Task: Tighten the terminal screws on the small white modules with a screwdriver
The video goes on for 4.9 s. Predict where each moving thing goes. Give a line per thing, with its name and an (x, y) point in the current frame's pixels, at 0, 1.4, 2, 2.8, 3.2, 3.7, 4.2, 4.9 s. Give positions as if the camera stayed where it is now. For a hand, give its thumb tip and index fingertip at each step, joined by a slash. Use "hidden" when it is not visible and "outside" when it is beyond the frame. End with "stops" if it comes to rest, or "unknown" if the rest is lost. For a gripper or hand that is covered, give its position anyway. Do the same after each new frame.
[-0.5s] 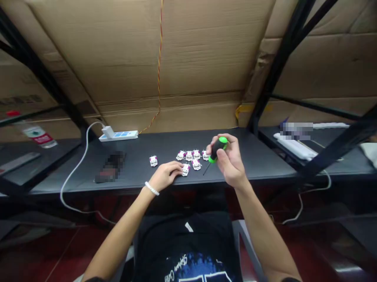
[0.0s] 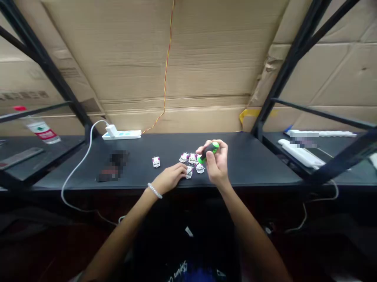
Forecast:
green and black screwdriver: (202, 158) (189, 154) (187, 155) stops
right hand: (208, 152)/(213, 144) (189, 149)/(188, 136) (192, 145)/(187, 131) (183, 148)/(180, 135) (182, 149)/(181, 136) (186, 149)/(181, 132) (182, 150)/(180, 136) (186, 148)/(181, 135)

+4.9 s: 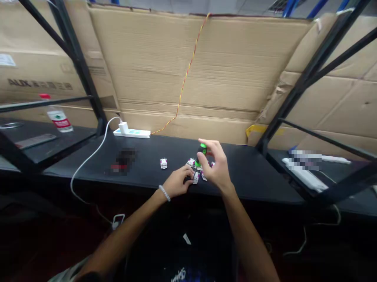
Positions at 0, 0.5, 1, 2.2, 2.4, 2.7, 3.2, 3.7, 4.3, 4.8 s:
right hand: (200, 153)/(198, 141) (199, 154)/(200, 143) (201, 155)/(198, 144) (202, 156)/(197, 141) (200, 155)/(194, 141) (203, 154)/(198, 138) (206, 152)/(201, 136) (208, 151)/(203, 135) (201, 154)/(199, 139) (197, 153)/(199, 143)

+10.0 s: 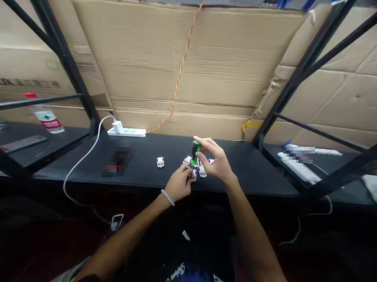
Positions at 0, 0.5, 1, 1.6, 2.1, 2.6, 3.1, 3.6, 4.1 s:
right hand: (198, 153)/(193, 137) (193, 155)/(190, 142) (190, 156)/(192, 144) (195, 155)/(191, 141) (196, 154)/(193, 139) (192, 154)/(192, 141) (197, 154)/(193, 136) (199, 155)/(194, 136) (195, 154)/(193, 141)

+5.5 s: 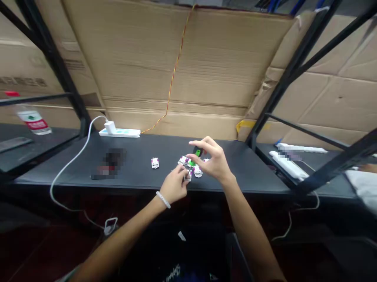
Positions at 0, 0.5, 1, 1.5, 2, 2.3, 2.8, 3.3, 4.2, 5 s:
green and black screwdriver: (193, 161) (193, 162) (225, 167) (230, 164) (231, 164) (231, 164) (230, 164) (228, 165) (207, 164) (198, 160)
left hand: (185, 182)/(188, 181) (185, 182)/(188, 181) (171, 171)/(173, 173) (170, 170)/(175, 173) (175, 169)/(176, 173) (185, 172)/(186, 176) (189, 176)/(189, 181) (189, 176)/(189, 180) (189, 180)/(190, 181) (190, 180)/(190, 182)
right hand: (189, 155)/(188, 143) (190, 156)/(190, 142) (230, 157)/(236, 145) (237, 155)/(244, 143) (238, 154)/(245, 144) (237, 155)/(244, 145) (235, 156)/(241, 146) (233, 156)/(239, 146) (209, 159)/(216, 144) (190, 153)/(196, 138)

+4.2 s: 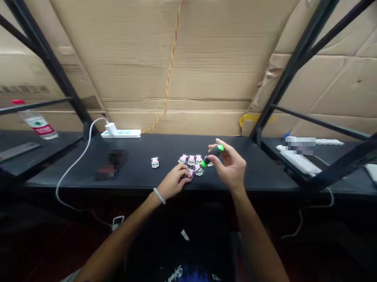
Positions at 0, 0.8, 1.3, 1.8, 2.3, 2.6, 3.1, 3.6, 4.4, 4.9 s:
green and black screwdriver: (206, 162) (194, 158) (193, 161) (191, 160) (194, 157) (198, 160) (194, 158) (190, 160) stops
right hand: (207, 157)/(215, 141) (187, 151)/(192, 136) (187, 156)/(188, 141) (185, 156)/(186, 141) (193, 150)/(191, 134) (197, 153)/(197, 139) (194, 149)/(196, 133) (191, 153)/(188, 136) (190, 152)/(189, 137) (195, 151)/(190, 134)

